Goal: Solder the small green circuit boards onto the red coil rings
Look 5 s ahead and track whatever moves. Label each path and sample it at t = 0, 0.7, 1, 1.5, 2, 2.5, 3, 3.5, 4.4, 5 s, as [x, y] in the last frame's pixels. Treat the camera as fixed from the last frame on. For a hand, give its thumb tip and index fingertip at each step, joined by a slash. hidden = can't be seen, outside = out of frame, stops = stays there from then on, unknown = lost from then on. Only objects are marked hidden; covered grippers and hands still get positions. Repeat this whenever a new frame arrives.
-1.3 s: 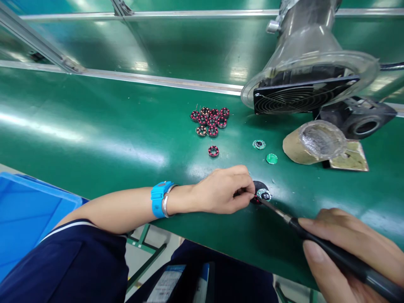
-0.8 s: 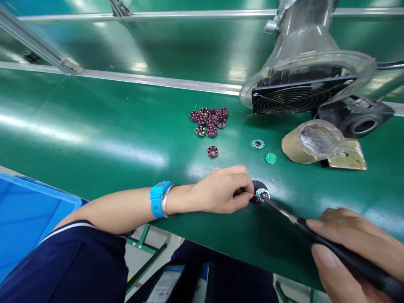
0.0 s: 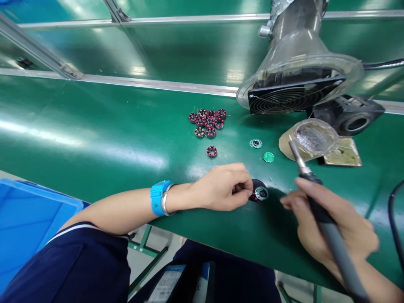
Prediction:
soldering iron: [323, 215] [298, 214] [297, 215] [297, 214] [296, 214] [294, 222] [290, 225] [329, 227] [319, 229] [334, 222]
left hand: [246, 193]/[249, 195] [246, 194]/[248, 196] [246, 195]/[248, 196] [254, 201]/[257, 201] [254, 195]/[252, 195] [252, 199]/[252, 198] [249, 193]/[248, 195] stops
right hand: [291, 200]/[294, 183] [267, 193]/[264, 183] [266, 195]/[262, 186] [267, 194]/[263, 184] [266, 194]/[263, 184] [268, 200]/[261, 189] [268, 204]/[258, 194] [316, 222]/[301, 206] [303, 220]/[292, 213] unknown

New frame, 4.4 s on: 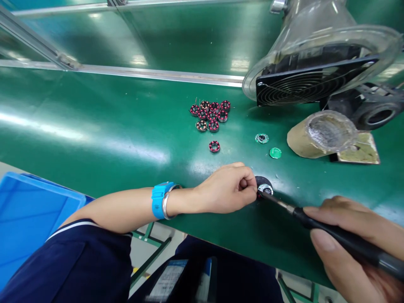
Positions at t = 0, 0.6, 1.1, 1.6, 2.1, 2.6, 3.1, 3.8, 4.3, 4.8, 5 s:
soldering iron: [335, 236] [353, 229] [368, 223] [307, 213] [304, 215] [303, 220] [329, 224] [334, 233] [331, 233] [335, 233] [339, 232]
left hand: [252, 191]/[251, 194] [252, 191]/[251, 194] [257, 206]/[258, 187] [258, 200]/[265, 185] [264, 197]/[259, 196] [255, 191]/[254, 193] [251, 189]/[251, 192] stops

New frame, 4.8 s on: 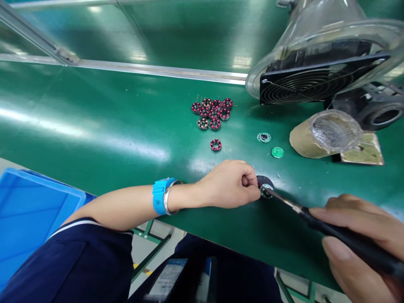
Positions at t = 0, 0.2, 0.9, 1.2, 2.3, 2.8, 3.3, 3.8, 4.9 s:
soldering iron: [338, 235] [343, 234] [310, 216] [309, 215] [302, 213] [303, 215] [325, 211] [326, 217] [297, 214]
small round green circuit board: [266, 191] [266, 191] [268, 190] [267, 191] [264, 193] [263, 215] [252, 218] stops
red coil ring: hidden hidden [262, 193] hidden hidden hidden [246, 214] stops
red coil ring: [216, 145] [216, 145] [216, 145] [216, 145] [216, 145] [216, 145] [233, 157] [253, 172] [269, 191]
left hand: [255, 191]/[252, 194] [254, 191]/[252, 194] [254, 192]/[255, 194] [255, 193]/[256, 194] [257, 194]/[266, 194] [258, 221]/[254, 218] [213, 155]/[238, 149] [251, 180]/[258, 171] [251, 159]/[253, 161]
right hand: [324, 228]/[311, 219] [330, 227]/[318, 216] [271, 197]/[276, 182] [269, 198]/[276, 180] [267, 198]/[271, 180] [275, 203]/[273, 186] [291, 198]/[289, 184] [296, 196]/[295, 182] [267, 197]/[275, 193]

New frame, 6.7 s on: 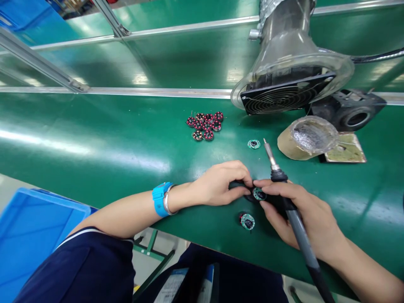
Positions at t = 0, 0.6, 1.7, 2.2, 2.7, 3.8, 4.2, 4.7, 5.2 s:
soldering iron: [292, 215] [297, 218] [367, 218] [344, 233] hidden [323, 252] [339, 226] [296, 210] [299, 208]
right hand: [266, 201]/[265, 189] [268, 201]/[266, 191] [315, 199]/[309, 196] [308, 241]/[310, 216] unknown

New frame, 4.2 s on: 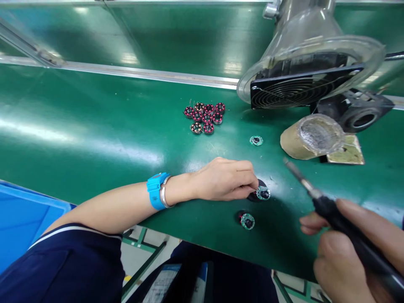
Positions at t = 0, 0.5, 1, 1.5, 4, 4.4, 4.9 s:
soldering iron: [350, 233] [302, 213] [305, 211] [302, 213] [333, 239] [340, 234] [350, 223]
left hand: [252, 188]/[253, 189] [251, 192]/[252, 191] [259, 195]/[255, 196] [254, 203]/[254, 199] [249, 191]/[250, 192] [250, 190]/[250, 192] [261, 209]/[258, 187]
right hand: [314, 224]/[327, 198] [269, 192]/[269, 184] [270, 192]/[270, 183] [270, 192]/[270, 183] [314, 225]/[306, 218] [321, 225]/[318, 214] [307, 194]/[312, 182]

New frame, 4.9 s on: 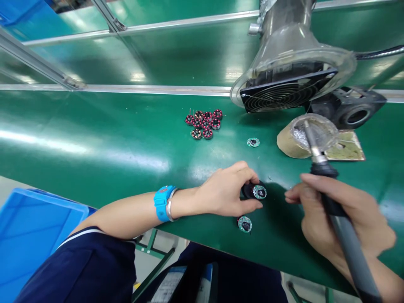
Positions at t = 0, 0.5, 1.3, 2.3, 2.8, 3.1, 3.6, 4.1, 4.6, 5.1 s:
soldering iron: [338, 215] [296, 212] [290, 222] [318, 232] [321, 231] [324, 224] [309, 220] [310, 215] [292, 212] [292, 222]
small round green circuit board: [259, 192] [256, 192] [256, 194] [259, 193] [259, 193] [259, 193] [259, 193] [272, 196] [258, 195] hidden
red coil ring: [252, 191] [251, 193] hidden hidden hidden hidden [253, 195] [261, 197] hidden hidden
left hand: [260, 207]/[256, 186] [249, 192]/[253, 185] [246, 191]/[247, 193] [246, 191]/[246, 192] [245, 190]/[247, 192] [245, 191]/[247, 193] [247, 191]/[248, 193] [254, 197]/[260, 194] [249, 196]/[259, 196] [256, 202]/[257, 197]
right hand: [300, 189]/[300, 178] [263, 193]/[265, 183] [267, 201]/[255, 194] [302, 221]/[286, 214] [305, 222]/[293, 216] [309, 216]/[295, 208] [271, 202]/[271, 190] [272, 202]/[275, 183] [259, 199]/[262, 183] [266, 201]/[259, 193]

